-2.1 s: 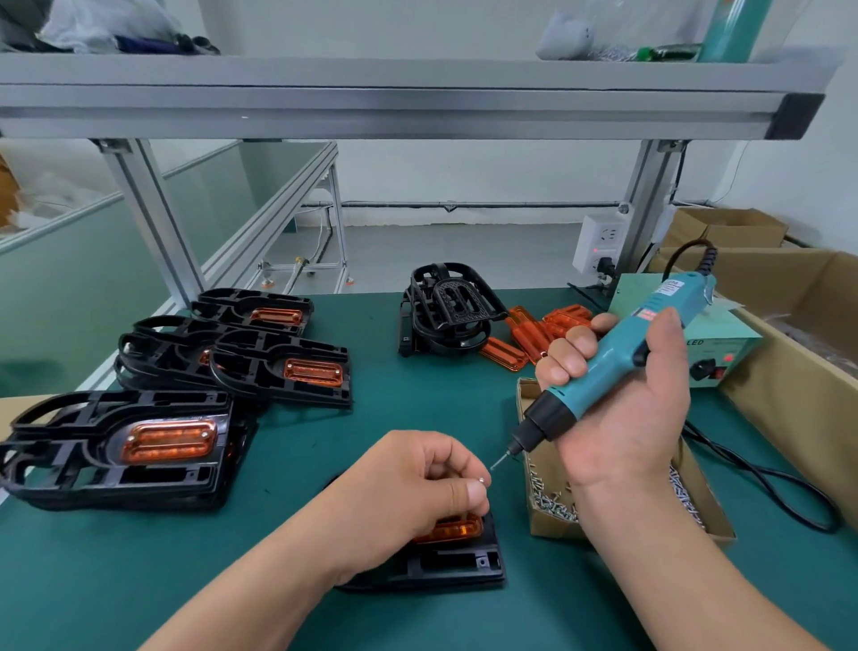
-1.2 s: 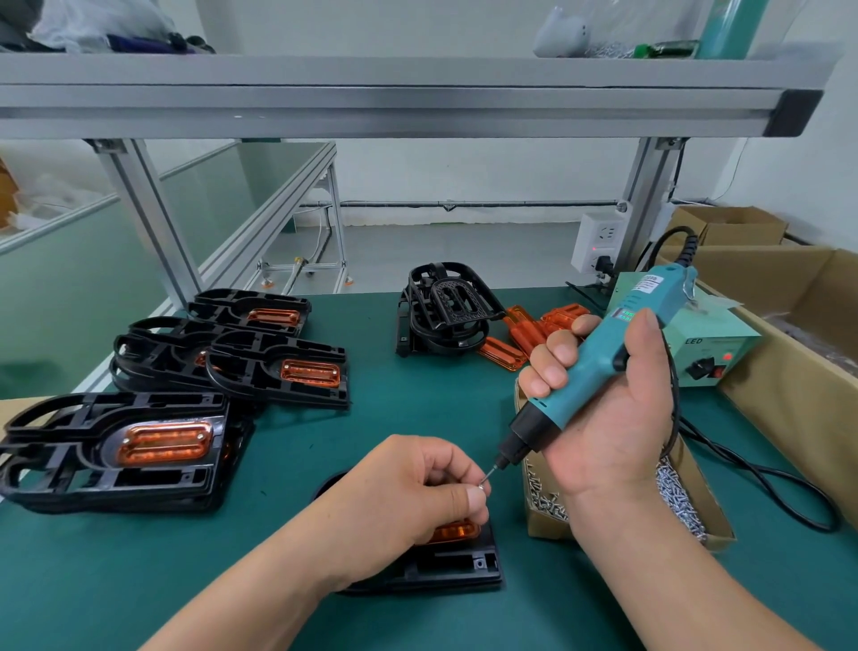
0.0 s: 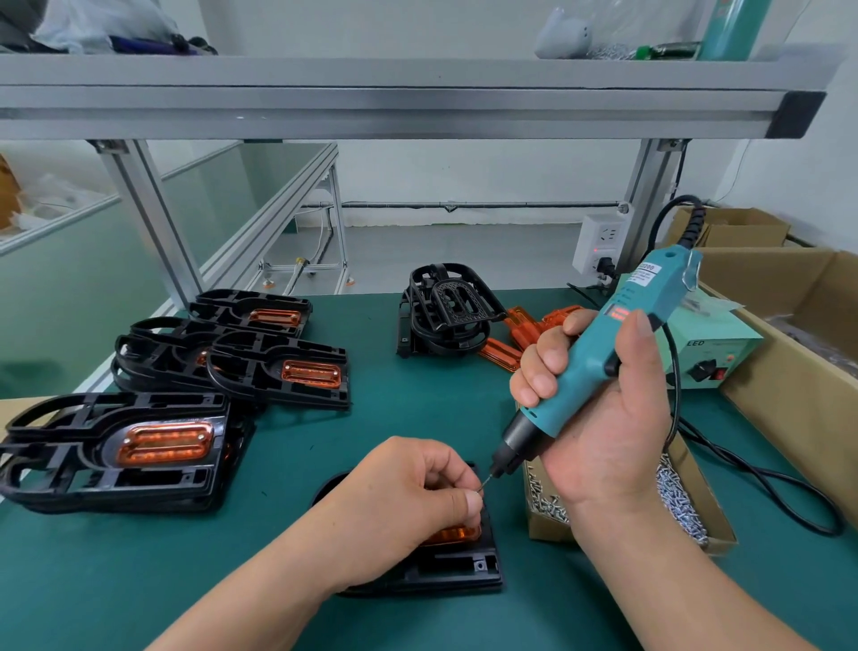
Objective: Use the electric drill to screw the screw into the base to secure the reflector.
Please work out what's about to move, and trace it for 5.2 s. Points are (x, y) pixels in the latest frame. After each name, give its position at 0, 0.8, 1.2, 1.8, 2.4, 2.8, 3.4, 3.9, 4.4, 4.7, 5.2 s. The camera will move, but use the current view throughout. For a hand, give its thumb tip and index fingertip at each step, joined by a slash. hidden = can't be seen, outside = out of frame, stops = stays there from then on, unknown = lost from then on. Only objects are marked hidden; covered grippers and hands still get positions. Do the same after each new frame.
teal electric screwdriver: (597, 352) (585, 360) (578, 365) (550, 368) (511, 364) (496, 358) (488, 368) (556, 365) (567, 368) (572, 367) (589, 365)
small silver screw: (480, 489) (477, 487) (478, 494) (473, 510) hidden hidden hidden (470, 518) stops
left hand: (475, 498)/(476, 502) (477, 495)/(475, 490) (428, 458)/(432, 448) (445, 489)/(436, 435) (440, 492)/(430, 442) (440, 492)/(432, 441) (439, 494)/(430, 450) (402, 411)/(415, 397) (432, 432)/(447, 437) (448, 434)/(451, 456) (459, 481)/(477, 471)
right hand: (617, 314)/(564, 334) (611, 315)/(565, 343) (596, 319)/(559, 345) (540, 332)/(519, 355) (488, 350)/(468, 364) (467, 352)/(454, 366) (462, 363)/(446, 375) (574, 316)/(533, 343) (593, 316)/(548, 343) (601, 317)/(553, 342) (627, 314)/(573, 338)

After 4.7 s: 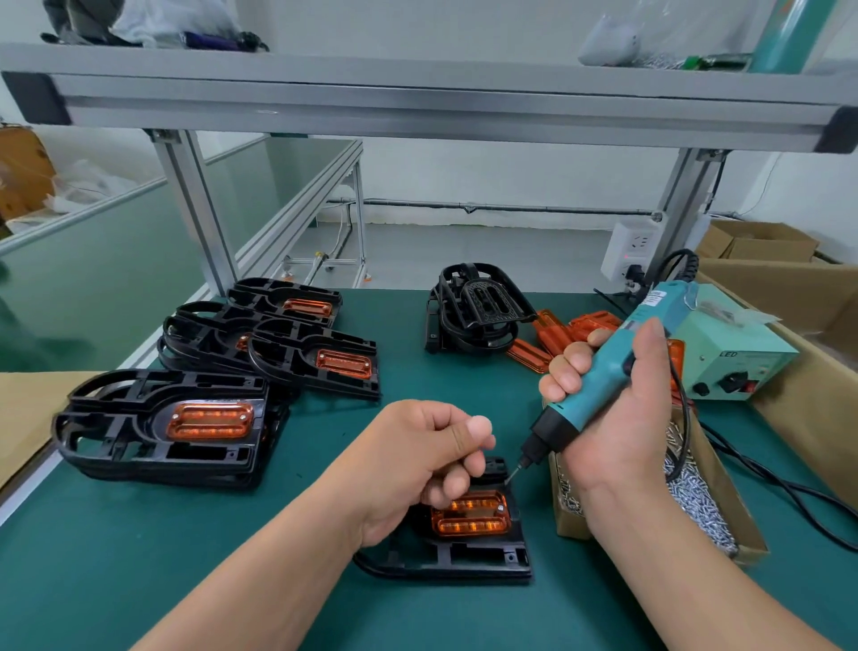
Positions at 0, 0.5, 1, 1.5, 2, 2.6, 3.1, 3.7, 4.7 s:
teal electric screwdriver: (610, 369) (627, 368) (627, 369) (617, 370) (599, 370) (525, 368) (482, 363) (464, 368) (596, 369)
small silver screw: hidden (509, 471) (510, 471) (506, 469) (482, 479) hidden hidden hidden (436, 513)
left hand: (484, 427)/(486, 449) (493, 474)/(511, 465) (502, 473)/(518, 466) (491, 475)/(509, 464) (436, 420)/(431, 434) (434, 478)/(422, 451) (429, 476)/(400, 464) (421, 463)/(400, 463) (417, 468)/(400, 460)
right hand: (642, 322)/(592, 344) (669, 319)/(612, 341) (670, 322)/(612, 342) (663, 322)/(606, 346) (639, 326)/(583, 348) (527, 332)/(496, 353) (461, 355)/(441, 365) (431, 366)/(424, 388) (632, 318)/(591, 342)

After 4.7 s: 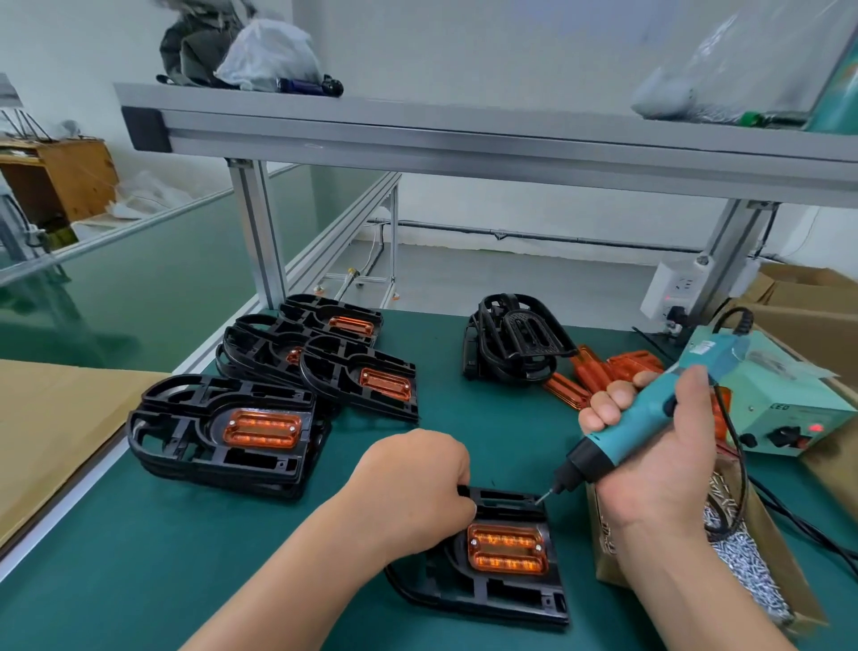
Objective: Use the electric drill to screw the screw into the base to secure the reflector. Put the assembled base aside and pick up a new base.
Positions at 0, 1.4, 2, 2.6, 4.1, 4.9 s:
teal electric screwdriver: (646, 412) (649, 414) (650, 413) (648, 395) (657, 411) (676, 406)
black plastic base with orange reflector: (476, 554) (425, 484) (419, 327) (429, 306) (435, 331) (435, 331)
black plastic base: (526, 329) (526, 329) (526, 329) (526, 329) (524, 327) (488, 472)
left hand: (457, 495)/(439, 485) (403, 429)/(395, 438) (382, 305)/(385, 313) (405, 299)/(406, 300) (476, 323)/(469, 314) (459, 458)/(472, 464)
right hand: (685, 364)/(643, 385) (687, 364)/(640, 386) (685, 364)/(637, 383) (692, 361)/(627, 380) (689, 368)/(640, 382) (710, 361)/(669, 384)

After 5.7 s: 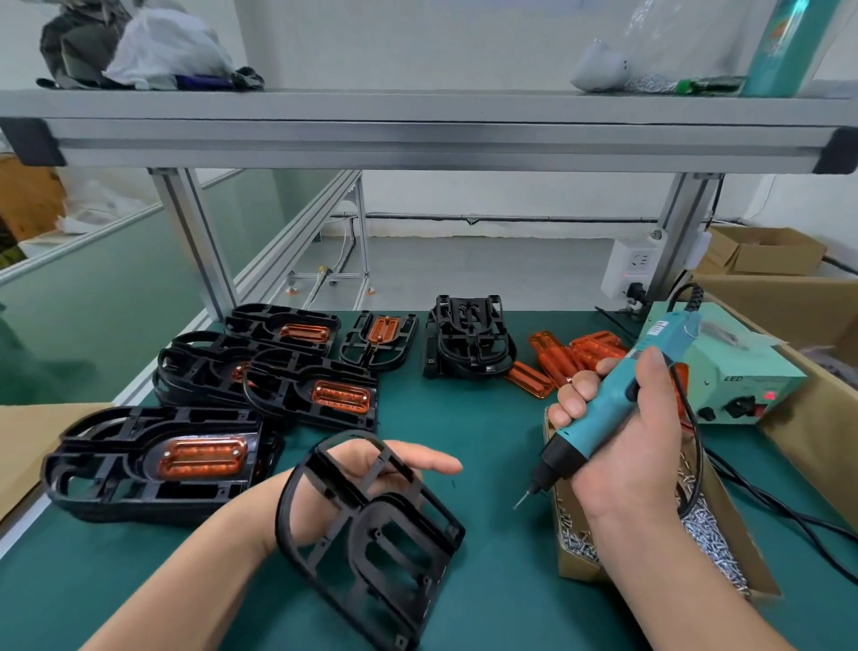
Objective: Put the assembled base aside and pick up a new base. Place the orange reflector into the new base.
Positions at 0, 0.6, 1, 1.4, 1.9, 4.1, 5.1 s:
teal electric screwdriver: (614, 397) (610, 399) (612, 400) (613, 399) (613, 401) (663, 391) (644, 388)
black plastic base: hidden hidden (400, 511) (416, 504) (444, 567) (435, 569) (435, 569)
orange reflector: (530, 378) (530, 378) (530, 378) (530, 378) (530, 378) (545, 386) (445, 453)
right hand: (638, 350)/(601, 376) (635, 349)/(599, 374) (639, 351)/(602, 374) (637, 350)/(600, 375) (638, 349)/(602, 376) (700, 344)/(658, 362) (672, 345)/(633, 367)

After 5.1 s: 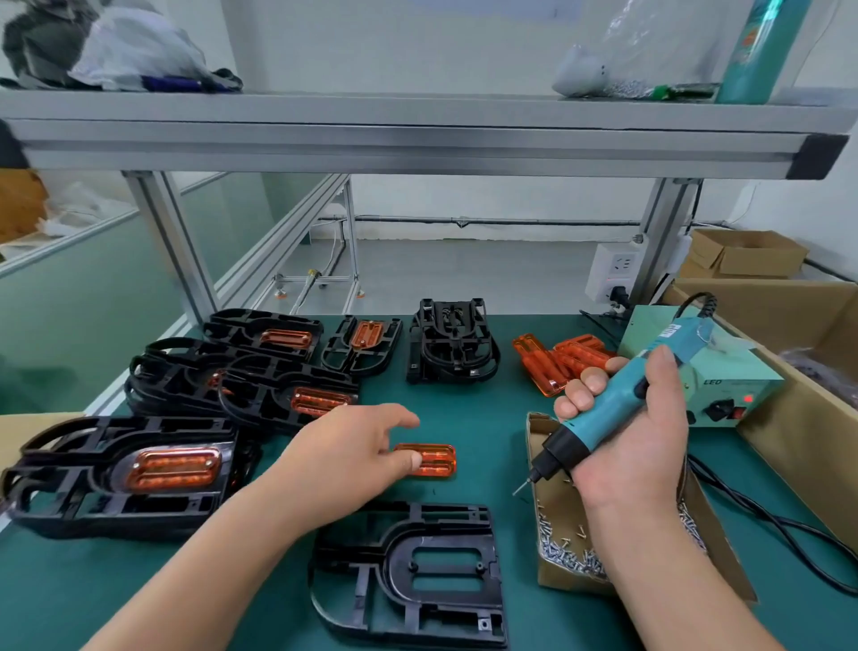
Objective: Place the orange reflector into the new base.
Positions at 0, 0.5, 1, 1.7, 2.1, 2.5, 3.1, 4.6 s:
orange reflector: (425, 460) (420, 461) (433, 462) (439, 510) (454, 576) (454, 566) (454, 560) (448, 547)
left hand: (419, 452)/(420, 423) (410, 477)/(411, 441) (426, 480)/(424, 446) (433, 474)/(443, 458) (478, 537)/(481, 513) (471, 524)/(483, 509) (460, 581)/(462, 535) (453, 577)/(451, 538)

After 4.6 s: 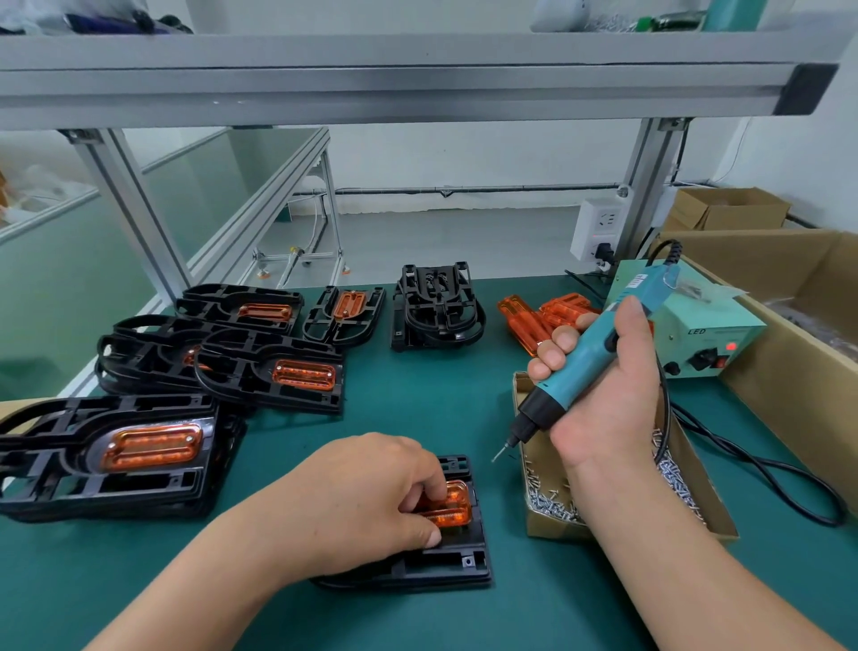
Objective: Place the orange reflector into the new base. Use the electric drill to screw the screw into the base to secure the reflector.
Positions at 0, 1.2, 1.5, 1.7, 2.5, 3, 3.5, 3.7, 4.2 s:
orange reflector: (437, 505) (428, 519) (427, 520) (430, 520) (423, 524) stops
small silver screw: hidden hidden hidden hidden hidden hidden hidden (446, 462) (477, 470)
left hand: (443, 533)/(440, 496) (417, 488)/(430, 455) (417, 505)/(428, 475) (435, 535)/(435, 499) (396, 404)/(422, 398) (406, 408)/(418, 395) (435, 433)/(447, 447) (437, 464)/(463, 460) (471, 484)/(475, 467)

